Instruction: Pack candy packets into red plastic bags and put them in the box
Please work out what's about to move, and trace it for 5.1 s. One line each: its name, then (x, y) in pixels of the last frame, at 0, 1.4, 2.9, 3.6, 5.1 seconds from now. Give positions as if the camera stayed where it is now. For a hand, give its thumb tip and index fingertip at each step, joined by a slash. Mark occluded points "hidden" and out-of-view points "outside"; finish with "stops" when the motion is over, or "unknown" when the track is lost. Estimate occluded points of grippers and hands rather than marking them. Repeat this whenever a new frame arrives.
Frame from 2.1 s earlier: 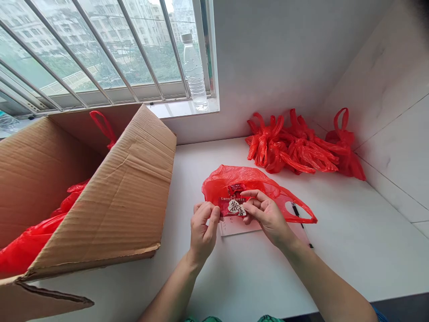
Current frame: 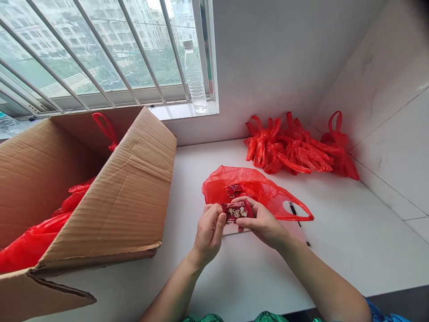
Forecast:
red plastic bag: (249, 189) (249, 189) (242, 193) (241, 194) (240, 200)
dark red candy packet with white label: (235, 211) (232, 224) (249, 196) (245, 193) hidden
left hand: (222, 215)/(224, 227) (227, 223)/(226, 228) (225, 208)/(220, 211) (216, 206)/(208, 185) (209, 204)/(207, 191)
right hand: (236, 223)/(233, 205) (238, 219)/(238, 215) (252, 197)/(255, 200) (259, 191)/(256, 185) (234, 202)/(225, 193)

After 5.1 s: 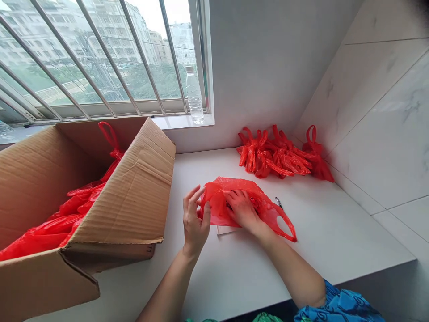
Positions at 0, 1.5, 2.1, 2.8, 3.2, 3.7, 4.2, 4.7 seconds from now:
red plastic bag: (235, 201) (242, 198) (240, 198) (239, 200) (238, 200) (237, 200) (242, 198) (242, 198)
dark red candy packet with white label: hidden (228, 213) (243, 203) (235, 201) (235, 201) (235, 201) hidden hidden
dark red candy packet with gold label: hidden hidden hidden hidden hidden (250, 207) (232, 206) (233, 204)
left hand: (208, 203)/(205, 191) (218, 207)/(222, 214) (214, 209)/(220, 195) (207, 210)/(214, 192) (207, 211)/(215, 192) (206, 211)/(213, 192) (218, 211)/(220, 212) (221, 213)/(225, 216)
right hand: (230, 205)/(221, 196) (230, 207)/(230, 216) (246, 199)/(252, 212) (255, 211)/(250, 213) unknown

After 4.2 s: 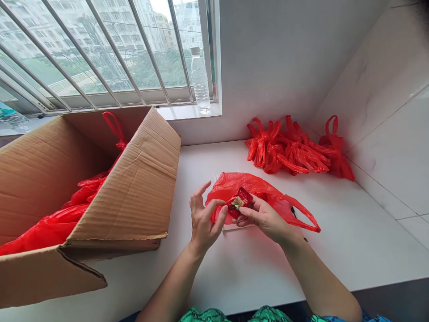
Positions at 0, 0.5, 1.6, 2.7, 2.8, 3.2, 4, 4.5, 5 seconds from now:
red plastic bag: (249, 195) (249, 195) (246, 197) (252, 197) (248, 194) (251, 187) (257, 195) (256, 201) (250, 205)
dark red candy packet with gold label: (239, 203) (239, 201) (260, 198) hidden hidden hidden hidden hidden hidden
left hand: (223, 207)/(225, 208) (226, 209)/(230, 213) (215, 200)/(216, 191) (212, 227)/(219, 211) (207, 224)/(214, 212) (212, 213)/(217, 205) (259, 182)/(249, 152) (243, 179)/(246, 191) (232, 174)/(236, 185)
right hand: (239, 209)/(231, 203) (246, 198)/(235, 196) (259, 194)/(262, 206) (303, 182)/(302, 184) (299, 173)/(298, 177) (304, 143)/(293, 151) (264, 163)/(255, 171) (257, 168)/(247, 160) (246, 180)/(241, 185)

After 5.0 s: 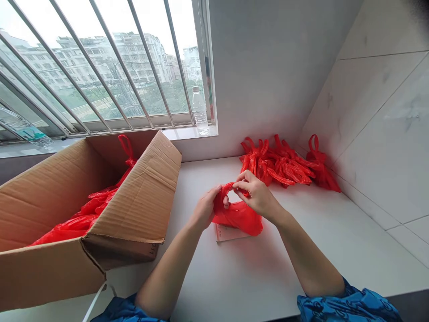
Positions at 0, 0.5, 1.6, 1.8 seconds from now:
left hand: (223, 186)/(227, 196) (228, 197)/(227, 201) (227, 211)/(230, 198) (228, 214)/(228, 201)
right hand: (235, 190)/(231, 195) (238, 199)/(248, 203) (229, 213)/(229, 191) (229, 215)/(229, 196)

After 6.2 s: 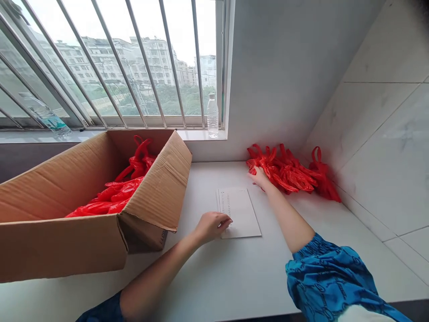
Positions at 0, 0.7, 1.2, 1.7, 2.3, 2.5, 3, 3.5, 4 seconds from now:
red plastic bag: hidden (235, 208) (237, 212) (240, 208) (241, 203) (244, 205) (243, 211) (241, 212) (240, 213)
left hand: (230, 222)/(232, 226) (225, 202)/(231, 199) (232, 201)/(232, 205) (224, 204)/(228, 193) (220, 201)/(217, 183) (238, 205)/(243, 190) (237, 218)/(242, 215) (230, 219)/(226, 215) (226, 215)/(226, 205)

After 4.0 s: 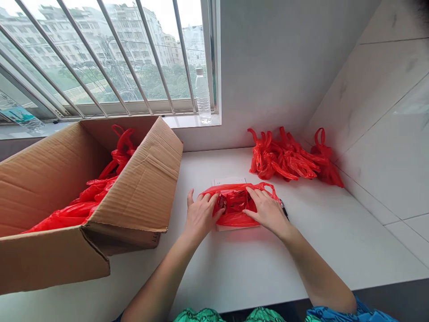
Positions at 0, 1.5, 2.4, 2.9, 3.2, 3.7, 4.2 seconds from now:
dark red candy packet with white label: hidden (239, 200) (235, 205) (232, 199) (229, 202) (234, 204) (232, 205)
left hand: (222, 208)/(221, 198) (224, 208)/(229, 205) (217, 204)/(220, 192) (221, 206)/(227, 201) (220, 204)/(221, 204) (224, 205)/(226, 202) (221, 204)/(221, 215)
right hand: (246, 209)/(246, 189) (239, 202)/(238, 193) (239, 206)/(236, 203) (239, 204)/(236, 198) (236, 209)/(236, 204) (241, 201)/(242, 205) (243, 200)/(243, 209)

